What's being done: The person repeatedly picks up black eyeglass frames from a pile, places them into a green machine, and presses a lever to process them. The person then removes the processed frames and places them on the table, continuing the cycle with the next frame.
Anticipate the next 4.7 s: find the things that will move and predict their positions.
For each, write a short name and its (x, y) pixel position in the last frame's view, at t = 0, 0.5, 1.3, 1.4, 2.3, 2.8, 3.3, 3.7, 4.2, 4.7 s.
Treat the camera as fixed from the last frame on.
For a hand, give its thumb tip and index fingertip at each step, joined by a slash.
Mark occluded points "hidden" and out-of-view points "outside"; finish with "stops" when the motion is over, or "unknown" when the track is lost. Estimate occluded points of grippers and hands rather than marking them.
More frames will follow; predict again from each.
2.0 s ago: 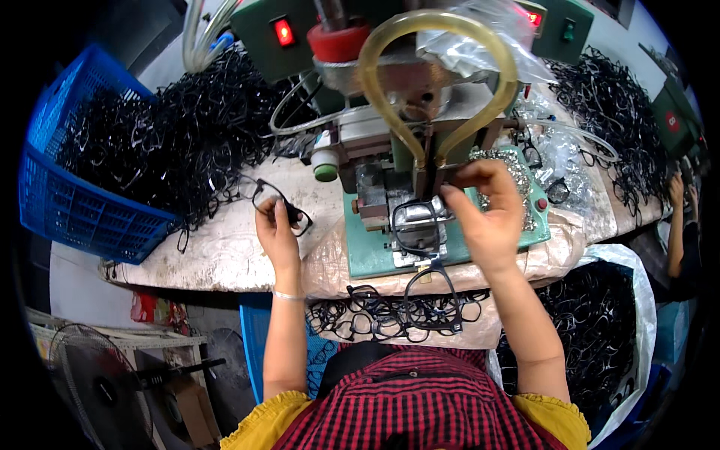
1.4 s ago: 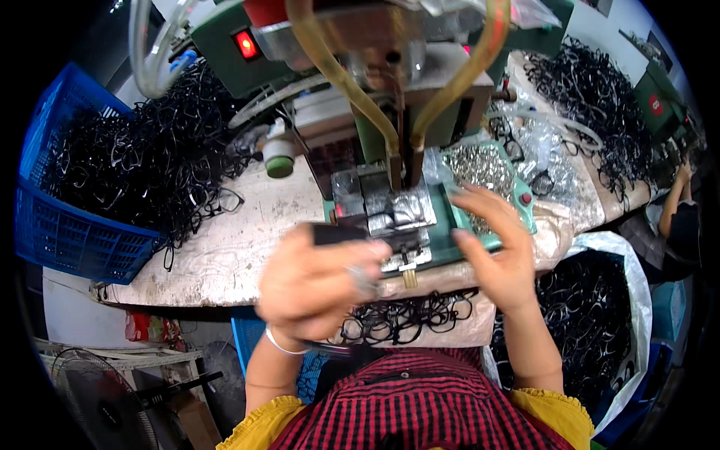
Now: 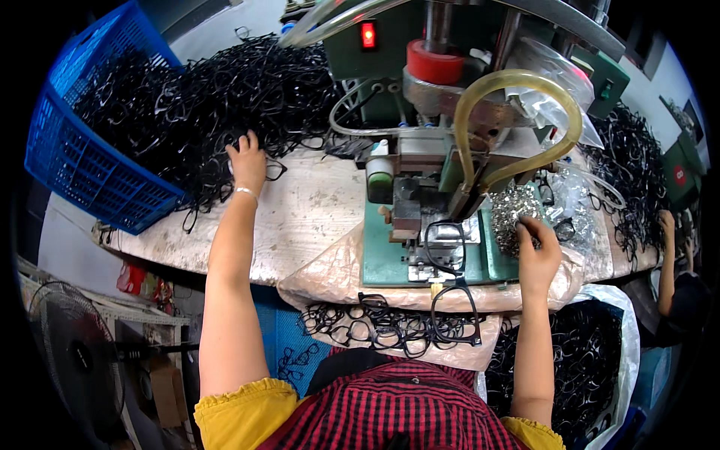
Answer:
black eyeglass frame: hidden hidden (399, 326) (440, 289) (430, 283) (434, 282) (434, 282) hidden hidden hidden
black eyeglass frame: hidden hidden (372, 360) (383, 360) (360, 356) (349, 298) (315, 234) (357, 132) (450, 292) (453, 282)
left hand: (258, 159)/(256, 155) (319, 188)/(314, 178) (400, 281)/(408, 301) (453, 282)/(458, 306) (410, 287)/(434, 300) (324, 287)/(314, 281) (296, 228)/(304, 222) (306, 166)/(355, 139) (459, 263)/(474, 294) (455, 244)/(478, 276)
right hand: (524, 230)/(527, 221) (508, 236)/(510, 227) (485, 236)/(492, 203) (509, 233)/(516, 217) (470, 193)/(469, 190) (509, 219)/(511, 212) (501, 219)/(502, 206) (463, 217)/(478, 181) (517, 235)/(524, 228) (498, 209)/(500, 201)

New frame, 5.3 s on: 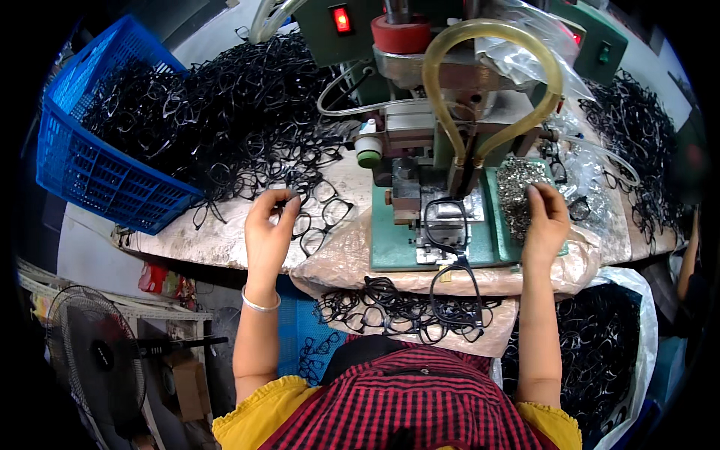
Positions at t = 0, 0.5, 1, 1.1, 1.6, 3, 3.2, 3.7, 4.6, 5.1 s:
black eyeglass frame: (325, 225) (321, 199) (375, 249) (377, 251) (421, 299) (453, 262) (453, 262) (453, 262) hidden hidden
black eyeglass frame: hidden hidden hidden hidden (332, 199) (332, 199) (328, 206) (323, 188) (409, 282) (454, 259)
left hand: (298, 201)/(295, 200) (315, 186)/(311, 189) (338, 206)/(338, 192) (352, 244)/(362, 220) (418, 254)/(437, 270) (304, 196)/(303, 190) (319, 214)/(330, 190) (328, 183)/(327, 178) (383, 238)/(411, 249) (457, 232)/(472, 256)
right hand: (533, 192)/(536, 186) (545, 235)/(545, 222) (473, 192)/(494, 159) (467, 193)/(487, 157) (522, 212)/(528, 192) (559, 193)/(560, 191) (545, 199)/(547, 192) (477, 191)/(489, 167) (555, 219)/(558, 214) (529, 192)/(535, 187)

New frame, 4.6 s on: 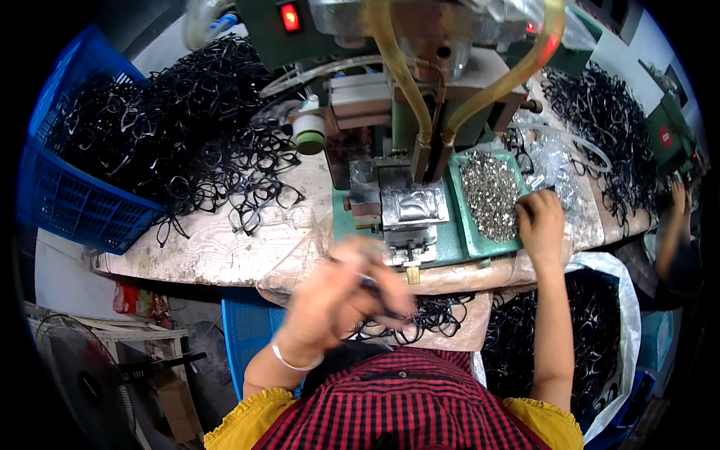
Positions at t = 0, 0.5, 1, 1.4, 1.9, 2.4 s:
black eyeglass frame: (375, 295) (421, 264) (414, 267) (419, 266) (419, 266) hidden
left hand: (345, 247)/(375, 256) (422, 234)/(440, 258) (363, 257)/(379, 259) (271, 234)/(270, 228) (280, 190)/(279, 185) (286, 206)/(281, 203)
right hand: (524, 211)/(527, 206) (496, 186)/(502, 180) (480, 175)/(480, 169) (535, 201)/(533, 193) (496, 211)/(494, 201) (422, 195)/(444, 157)

